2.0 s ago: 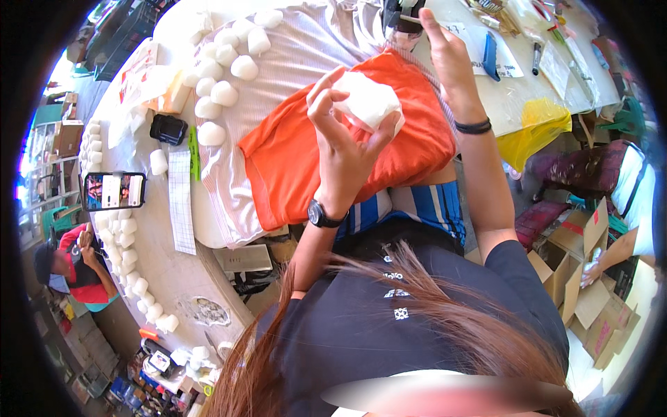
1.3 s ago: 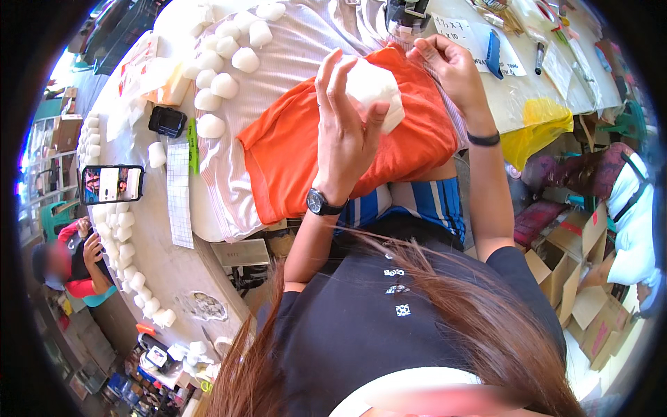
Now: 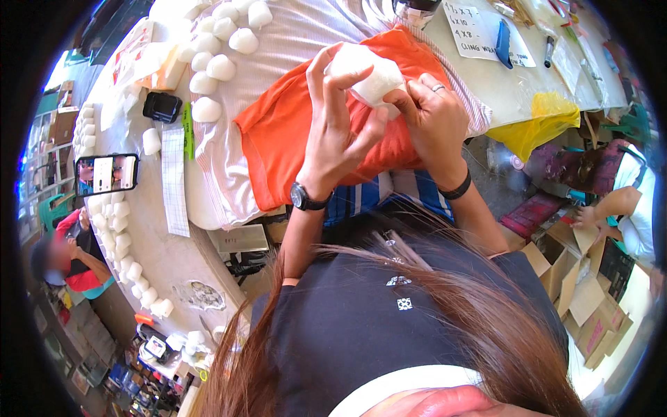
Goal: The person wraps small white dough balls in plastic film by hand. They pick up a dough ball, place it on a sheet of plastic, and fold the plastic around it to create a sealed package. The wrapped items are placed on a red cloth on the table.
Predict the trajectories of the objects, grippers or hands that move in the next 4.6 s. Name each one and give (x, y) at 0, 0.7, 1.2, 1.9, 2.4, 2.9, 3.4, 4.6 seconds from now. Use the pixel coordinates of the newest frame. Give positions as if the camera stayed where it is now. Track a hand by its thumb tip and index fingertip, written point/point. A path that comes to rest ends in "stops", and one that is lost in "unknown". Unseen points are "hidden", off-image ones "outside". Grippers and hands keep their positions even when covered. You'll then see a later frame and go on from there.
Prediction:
plastic-wrapped pack of white balls: (368, 76) (334, 127) (328, 101) (515, 279) hidden hidden hidden hidden
plastic-wrapped pack of white balls: hidden hidden (196, 3) (185, 2) (196, 5) outside (374, 120) (383, 123)
left hand: (386, 108)/(362, 66) (315, 149)/(242, 93) (322, 73)/(295, 45) (191, 4)/outside (212, 3)/outside outside (332, 96)/(324, 46) (382, 137)/(374, 122)
right hand: (378, 96)/(403, 99) (342, 100)/(353, 37) (307, 133)/(324, 76) (513, 280)/(519, 280) (510, 310)/(512, 315) (540, 167)/(549, 149) (367, 127)/(403, 21) (393, 139)/(398, 122)

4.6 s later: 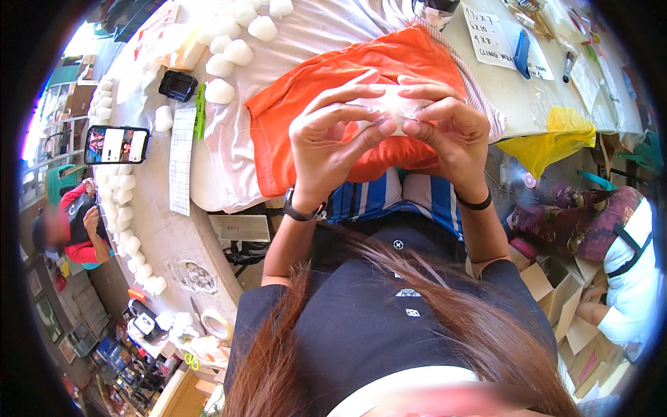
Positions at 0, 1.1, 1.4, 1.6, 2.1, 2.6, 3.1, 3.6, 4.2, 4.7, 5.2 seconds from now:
plastic-wrapped pack of white balls: (388, 108) (383, 103) (392, 113) (419, 111) (405, 112) (393, 112) (398, 114) (404, 107) (408, 102) (407, 103) (403, 105)
left hand: (390, 131)/(383, 114) (381, 113)/(364, 74) (376, 114)/(376, 103) (370, 116)/(369, 107) (375, 145)/(368, 124) (397, 146)/(396, 123) (413, 140)/(408, 120) (416, 135)/(410, 119) (416, 124)/(420, 117) (419, 135)/(410, 116) (416, 135)/(410, 121)
right hand: (401, 133)/(408, 116) (404, 114)/(394, 98) (407, 113)/(395, 101) (398, 146)/(395, 111) (399, 144)/(391, 130) (416, 136)/(409, 134) outside/(449, 3) (429, 18)/(422, 23) (457, 94)/(444, 106) (432, 122)/(426, 136) (408, 123)/(416, 124)

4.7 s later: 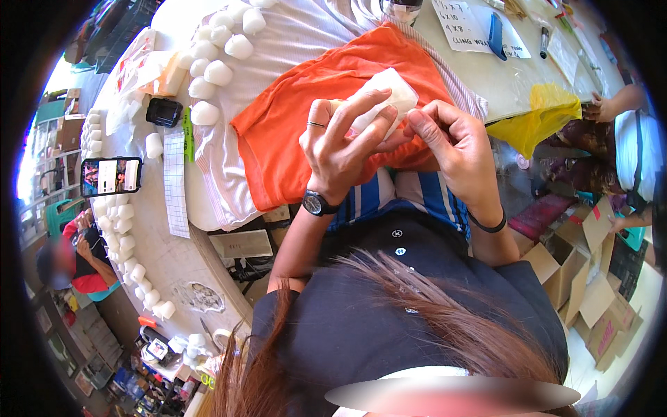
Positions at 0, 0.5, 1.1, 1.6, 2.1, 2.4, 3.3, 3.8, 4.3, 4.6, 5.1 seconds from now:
plastic-wrapped pack of white balls: (382, 102) (380, 105) (367, 106) (361, 105) (381, 100) (379, 101) (381, 96) (379, 98) (370, 75) stops
left hand: (402, 132)/(390, 114) (399, 132)/(391, 119) (357, 137)/(356, 116) (357, 135)/(350, 116) (385, 131)/(380, 110) (390, 135)/(384, 113) (380, 132)/(387, 119) (395, 143)/(372, 121) (361, 97)/(374, 61) (373, 96)/(368, 54) (400, 99)/(381, 63)
right hand: (411, 117)/(408, 131) (390, 121)/(399, 121) (391, 124)/(367, 81) outside/(383, 4) (410, 0)/(404, 10) (416, 30)/(415, 31) (403, 116)/(391, 127) (378, 127)/(388, 123) outside (398, 4)/(391, 14) (426, 65)/(427, 86)

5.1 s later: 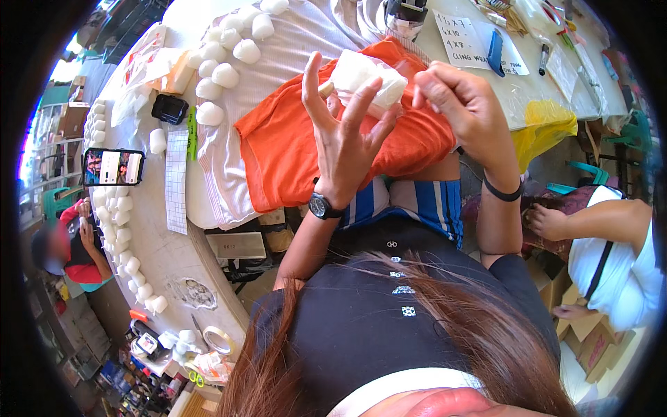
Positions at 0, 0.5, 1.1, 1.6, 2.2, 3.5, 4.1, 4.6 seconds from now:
plastic-wrapped pack of white balls: (368, 83) (364, 86) (367, 85) (369, 88) (371, 88) (399, 89) (405, 84) (399, 88)
left hand: (397, 112)/(381, 76) (389, 116)/(379, 82) (380, 119)/(336, 51) (402, 113)/(342, 70) (379, 112)/(377, 88) (408, 121)/(395, 74) (414, 120)/(423, 83) (410, 122)/(416, 85)
right hand: (423, 80)/(424, 101) (388, 103)/(396, 113) outside/(408, 5) (427, 54)/(425, 59) (394, 97)/(404, 97) (449, 53)/(440, 63) (431, 106)/(434, 113) (422, 110)/(426, 123)

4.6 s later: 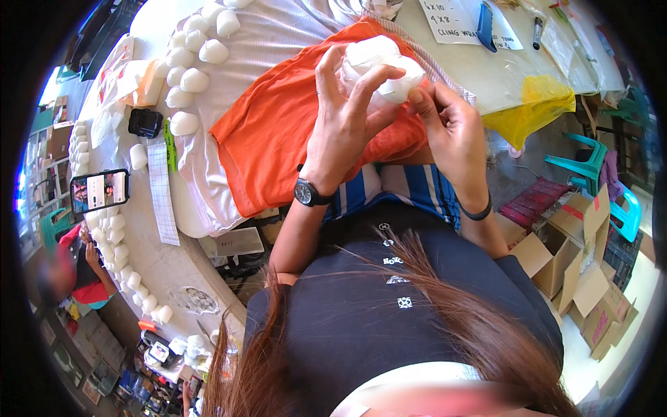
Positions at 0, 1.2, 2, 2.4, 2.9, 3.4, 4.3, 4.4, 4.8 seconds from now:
plastic-wrapped pack of white balls: (379, 73) (373, 81) (372, 72) (371, 75) (362, 80) (360, 84) (359, 82) (361, 80) (365, 72)
left hand: (395, 109)/(398, 69) (397, 107)/(370, 55) (405, 117)/(386, 58) (400, 100)/(382, 64) (387, 103)/(372, 72) (387, 111)/(366, 66) (389, 124)/(374, 76) (397, 120)/(361, 56) (383, 102)/(324, 47)
right hand: (407, 95)/(413, 108) (408, 20)/(402, 29) (398, 88)/(406, 95) (441, 52)/(430, 44) outside/(381, 4) (420, 34)/(416, 41) (379, 99)/(385, 103) (390, 107)/(391, 108) outside

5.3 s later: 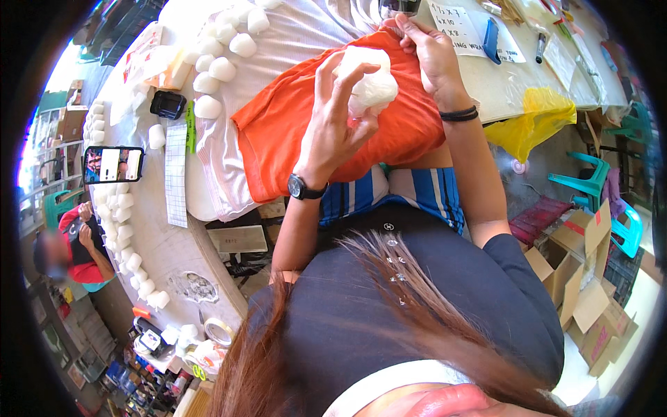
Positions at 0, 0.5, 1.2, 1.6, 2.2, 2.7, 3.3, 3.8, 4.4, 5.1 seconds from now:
plastic-wrapped pack of white balls: (366, 80) (364, 75) (362, 77) (362, 78) (358, 76) (356, 76) (363, 79) (376, 88) (349, 63) (320, 50)
left hand: (371, 114)/(375, 68) (374, 105)/(362, 58) (379, 111)/(376, 68) (396, 95)/(379, 68) (367, 105)/(343, 49) (365, 103)/(343, 49) (367, 106)/(357, 59) (372, 119)/(357, 70) (319, 90)/(302, 34) (313, 74)/(260, 38)
right hand: (402, 17)/(391, 19) (418, 67)/(404, 91) (377, 87)/(385, 111) (427, 30)/(424, 29) (399, 24)/(394, 29) (378, 50)/(382, 78) (382, 78)/(384, 104) (392, 106)/(407, 143) (385, 94)/(383, 42) (342, 90)/outside

